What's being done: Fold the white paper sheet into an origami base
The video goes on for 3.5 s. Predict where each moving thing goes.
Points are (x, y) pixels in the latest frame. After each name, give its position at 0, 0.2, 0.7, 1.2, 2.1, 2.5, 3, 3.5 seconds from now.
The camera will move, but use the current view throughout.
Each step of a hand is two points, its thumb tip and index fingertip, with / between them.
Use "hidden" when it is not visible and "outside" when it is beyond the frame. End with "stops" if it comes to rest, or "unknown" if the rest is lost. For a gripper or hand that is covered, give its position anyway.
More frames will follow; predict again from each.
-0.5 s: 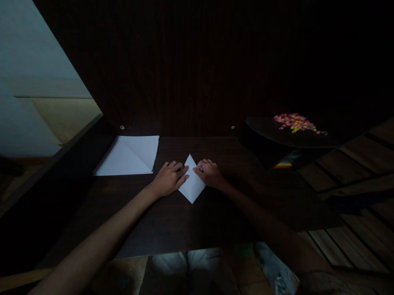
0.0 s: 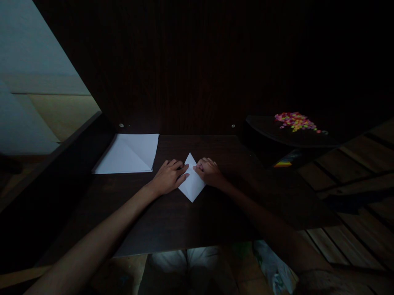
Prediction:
left hand: (188, 175)/(190, 167) (188, 175)/(189, 167) (188, 175)/(190, 166) (187, 175)/(190, 167) (188, 179)/(190, 170) (189, 195)/(192, 169) (187, 191)/(191, 171) (192, 186)/(189, 176)
right hand: (195, 167)/(197, 170) (195, 167)/(198, 171) (196, 167)/(198, 170) (196, 166)/(197, 169) (196, 177)/(194, 173) (203, 197)/(192, 176) (201, 187)/(201, 188) (200, 170)/(202, 173)

